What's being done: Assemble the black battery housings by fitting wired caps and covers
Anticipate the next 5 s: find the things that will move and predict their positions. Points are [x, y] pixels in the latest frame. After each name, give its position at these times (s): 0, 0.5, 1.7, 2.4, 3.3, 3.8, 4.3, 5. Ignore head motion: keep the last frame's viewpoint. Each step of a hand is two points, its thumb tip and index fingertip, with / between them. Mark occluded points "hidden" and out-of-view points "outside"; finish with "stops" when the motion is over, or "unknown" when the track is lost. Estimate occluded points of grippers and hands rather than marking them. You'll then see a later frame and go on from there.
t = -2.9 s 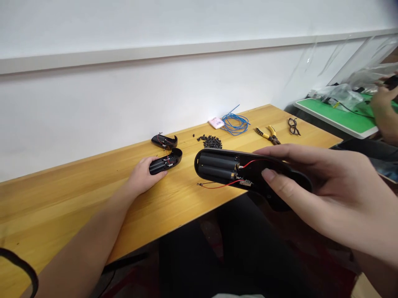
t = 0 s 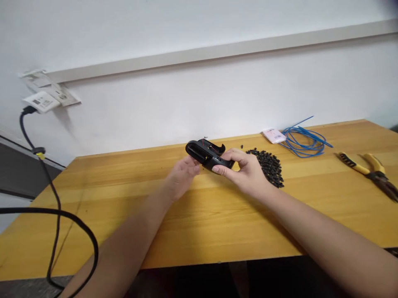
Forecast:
black battery housing with red wires: [208, 157] [197, 156] [221, 174] [224, 164] [221, 171] [223, 171] [225, 169] [221, 159]
small black plastic cap: hidden hidden hidden [236, 164] [230, 166] [228, 171] [229, 163] [237, 149]
left hand: [201, 167]/[205, 161] [200, 156]/[202, 153] [217, 176]/[217, 178] [224, 165]/[231, 162] [220, 162]/[229, 164] [226, 162]/[233, 164] [228, 162]/[233, 162] [221, 152]/[223, 150]
right hand: [213, 169]/[218, 166] [240, 147]/[233, 147] [247, 141]/[249, 143] [227, 169]/[225, 159] [232, 166]/[230, 167] [235, 172]/[232, 172] [228, 170]/[232, 165] [236, 148]/[240, 152]

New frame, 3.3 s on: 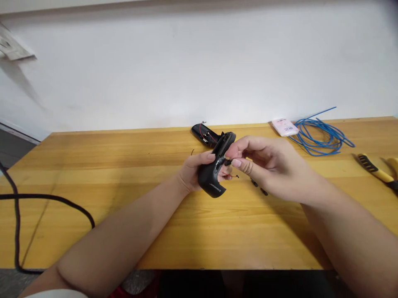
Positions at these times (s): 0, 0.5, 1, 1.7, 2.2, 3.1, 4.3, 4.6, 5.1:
black battery housing with red wires: [215, 166] [218, 165] [220, 163] [217, 149] [214, 151] [215, 149] [222, 155] [221, 153] [226, 147]
small black plastic cap: [228, 161] [224, 166] [227, 157] [240, 139] [241, 148] [242, 130] [234, 139] [225, 152] [228, 151]
left hand: [215, 155]/[227, 158] [223, 154]/[231, 158] [225, 155]/[231, 155] [218, 142]/[221, 139] [227, 162]/[216, 147] [230, 163]/[211, 136] [229, 162]/[226, 157] [227, 159]/[224, 155] [226, 153]/[225, 152]
right hand: [231, 161]/[227, 162] [233, 169]/[229, 168] [224, 165]/[230, 159] [239, 137]/[243, 144] [237, 141]/[236, 149] [242, 129]/[240, 133] [235, 142]/[232, 142] [231, 154]/[225, 151] [237, 154]/[234, 152]

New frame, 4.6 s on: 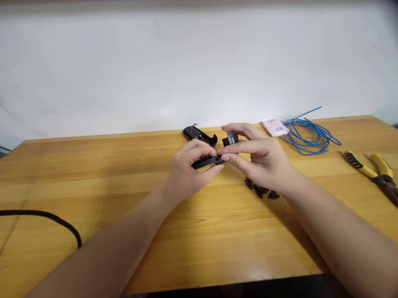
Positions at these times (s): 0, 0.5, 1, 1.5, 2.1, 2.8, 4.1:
black battery housing with red wires: [215, 158] [219, 152] [221, 147] [225, 149] [232, 155] [229, 151] [225, 147]
small black plastic cap: [219, 157] [222, 156] [222, 161] [226, 167] [233, 173] [229, 171] hidden
left hand: [221, 164]/[217, 161] [220, 158]/[219, 158] [215, 161]/[221, 160] [220, 168]/[224, 168] [227, 176]/[228, 169] [225, 176]/[225, 146] [200, 159]/[212, 135]
right hand: [225, 159]/[219, 157] [231, 159]/[228, 157] [228, 164]/[230, 160] [227, 172]/[235, 126] [229, 181]/[249, 156] [229, 176]/[245, 149] [215, 177]/[243, 117]

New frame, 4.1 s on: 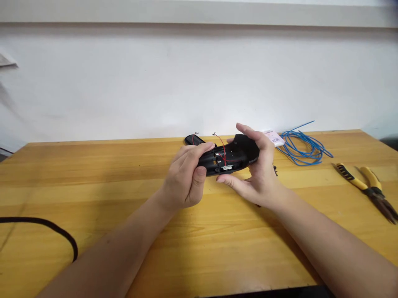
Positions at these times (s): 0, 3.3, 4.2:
black battery housing with red wires: [195, 141] [172, 138] [174, 134]
left hand: [203, 169]/[215, 147] [165, 140]/[166, 139] [156, 142]/[160, 141]
right hand: [216, 186]/[243, 132] [221, 153]/[224, 137] [183, 131]/[188, 129]

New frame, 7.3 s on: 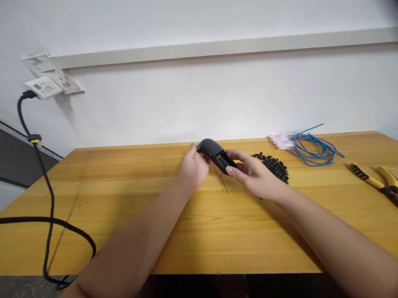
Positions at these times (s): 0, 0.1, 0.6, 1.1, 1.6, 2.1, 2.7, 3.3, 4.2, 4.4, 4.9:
black battery housing with red wires: [216, 154] [221, 149] [223, 155] [227, 157] [222, 154] [222, 155] [228, 161] [230, 163] stops
small black plastic cap: hidden hidden hidden [261, 193] [259, 193] [254, 167] [256, 155] [247, 161] [244, 159] [251, 153] hidden
left hand: [193, 143]/[208, 144] [202, 143]/[211, 146] [218, 157]/[200, 147] [225, 161]/[226, 149] [221, 157]/[221, 148] [221, 158]/[221, 149] [228, 164]/[230, 155] [230, 167]/[235, 159] [233, 169]/[239, 160] [229, 168]/[236, 159] [229, 166]/[234, 158]
right hand: [226, 167]/[221, 154] [227, 166]/[221, 159] [237, 164]/[226, 159] [242, 166]/[231, 159] [260, 202]/[275, 202] [251, 173]/[250, 173] [253, 160]/[248, 156] [245, 164]/[242, 165] [244, 165]/[241, 164] [249, 159]/[247, 158] [251, 157]/[244, 154]

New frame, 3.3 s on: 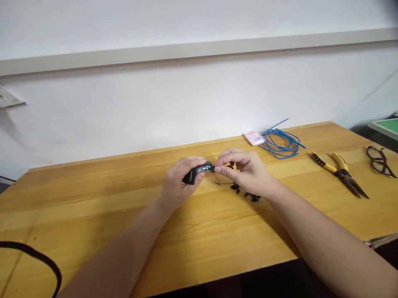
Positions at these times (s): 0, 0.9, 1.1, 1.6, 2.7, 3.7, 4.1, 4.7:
small black plastic cap: [213, 168] [210, 167] [216, 159] hidden [212, 170] [211, 170] [212, 172] [215, 173]
right hand: [216, 169]/[214, 170] [215, 170]/[213, 170] [220, 163]/[218, 162] [222, 161]/[216, 159] [218, 170]/[219, 168] [216, 174]/[215, 172] [214, 178]/[215, 176] [217, 176]/[221, 181]

